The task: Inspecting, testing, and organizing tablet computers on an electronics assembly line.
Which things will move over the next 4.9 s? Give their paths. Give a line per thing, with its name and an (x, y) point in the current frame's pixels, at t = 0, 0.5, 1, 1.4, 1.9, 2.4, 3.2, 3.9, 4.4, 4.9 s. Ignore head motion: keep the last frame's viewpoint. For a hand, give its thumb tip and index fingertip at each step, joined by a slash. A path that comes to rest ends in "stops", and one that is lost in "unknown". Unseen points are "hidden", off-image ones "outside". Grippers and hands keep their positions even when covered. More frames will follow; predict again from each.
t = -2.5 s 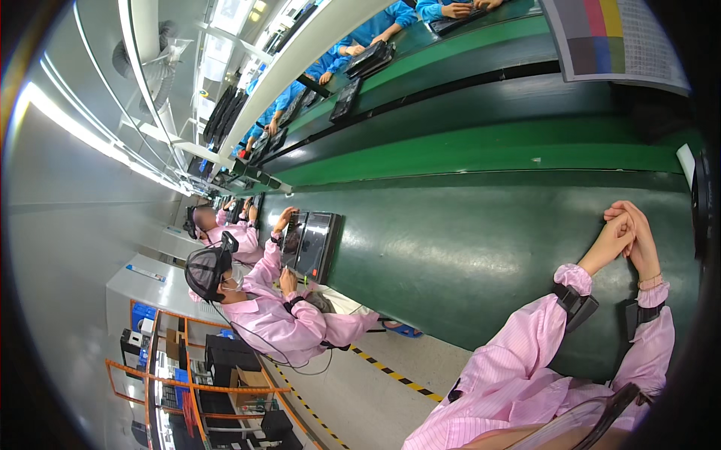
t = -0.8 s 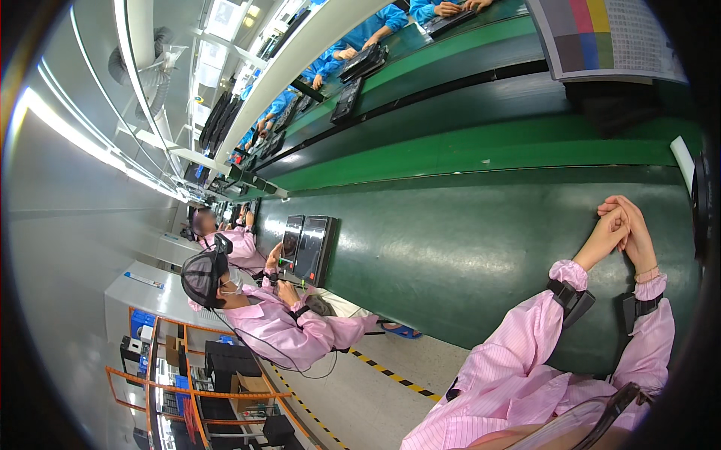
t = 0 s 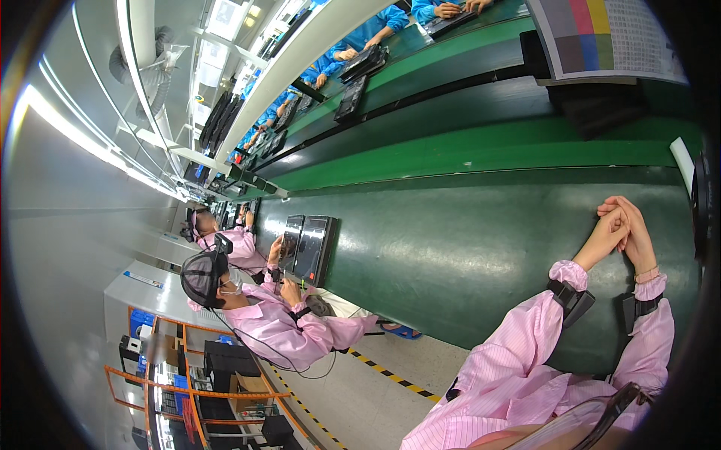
left hand: (628, 227)/(624, 229) (569, 167)/(568, 207) (578, 186)/(570, 232) (598, 197)/(605, 177) (614, 206)/(627, 214) (613, 210)/(622, 212) (615, 213)/(623, 213) stops
right hand: (622, 200)/(612, 205) (608, 262)/(614, 259) (584, 323)/(593, 324) (608, 204)/(602, 182) (616, 207)/(594, 219) (617, 211)/(597, 220) (614, 214)/(595, 220) stops

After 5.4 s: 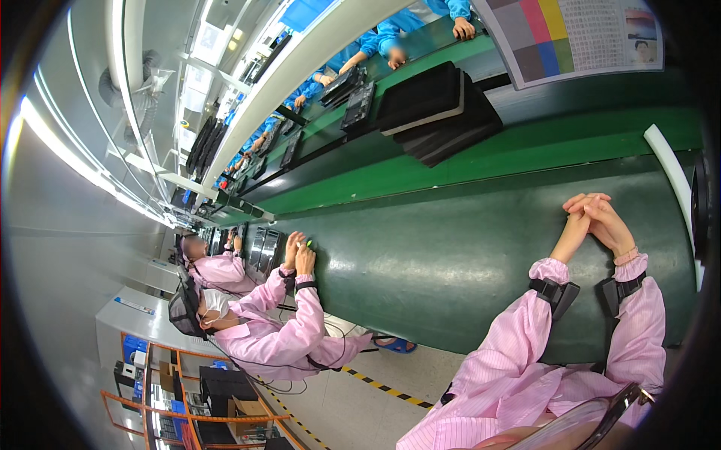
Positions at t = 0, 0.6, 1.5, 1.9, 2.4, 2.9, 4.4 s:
white foam strip: (685, 195) (685, 195) (660, 203) (629, 247) (636, 250) (625, 248) (617, 228)
left hand: (597, 208)/(604, 203) (598, 206)/(590, 179) (582, 202)/(583, 180) (608, 231)/(604, 203) (624, 295)/(626, 234) (613, 289)/(623, 228) (593, 260)/(606, 217)
right hand: (591, 209)/(577, 216) (589, 216)/(575, 213) (676, 227)/(675, 203) (638, 227)/(632, 209) (637, 223)/(635, 196) (633, 227)/(633, 208) (644, 222)/(640, 201)

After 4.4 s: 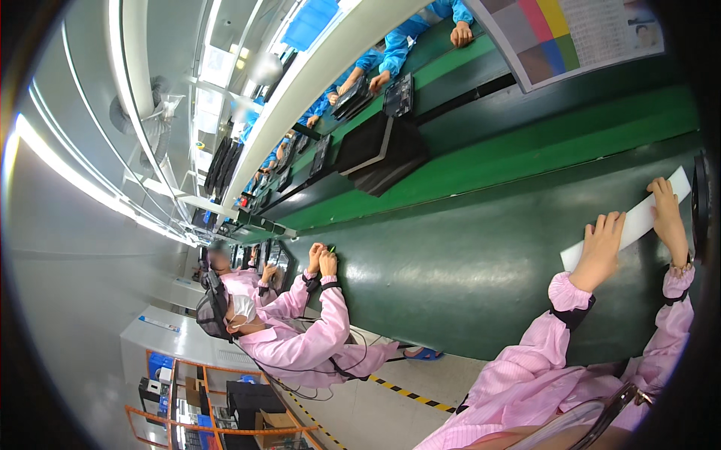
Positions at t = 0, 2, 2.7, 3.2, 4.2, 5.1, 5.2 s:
white foam strip: (633, 223) (616, 224) stops
left hand: (610, 258)/(621, 213) (598, 241)/(606, 209) stops
right hand: (659, 214)/(654, 192) (642, 233)/(647, 208) unknown

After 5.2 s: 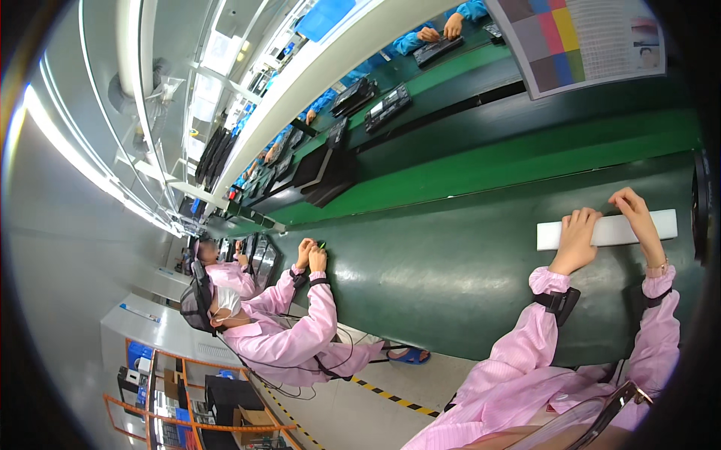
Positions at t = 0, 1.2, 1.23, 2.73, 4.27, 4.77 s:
white foam strip: (611, 231) (611, 230) (611, 230) (614, 230) (549, 236) (515, 236)
left hand: (590, 246)/(598, 216) (589, 245)/(598, 215) (589, 245)/(598, 215) (585, 250)/(597, 218) (532, 282)/(521, 249) (506, 277)/(484, 250)
right hand: (618, 201)/(614, 207) (633, 197)/(629, 198) (633, 197)/(629, 198) (629, 200)/(622, 200) unknown

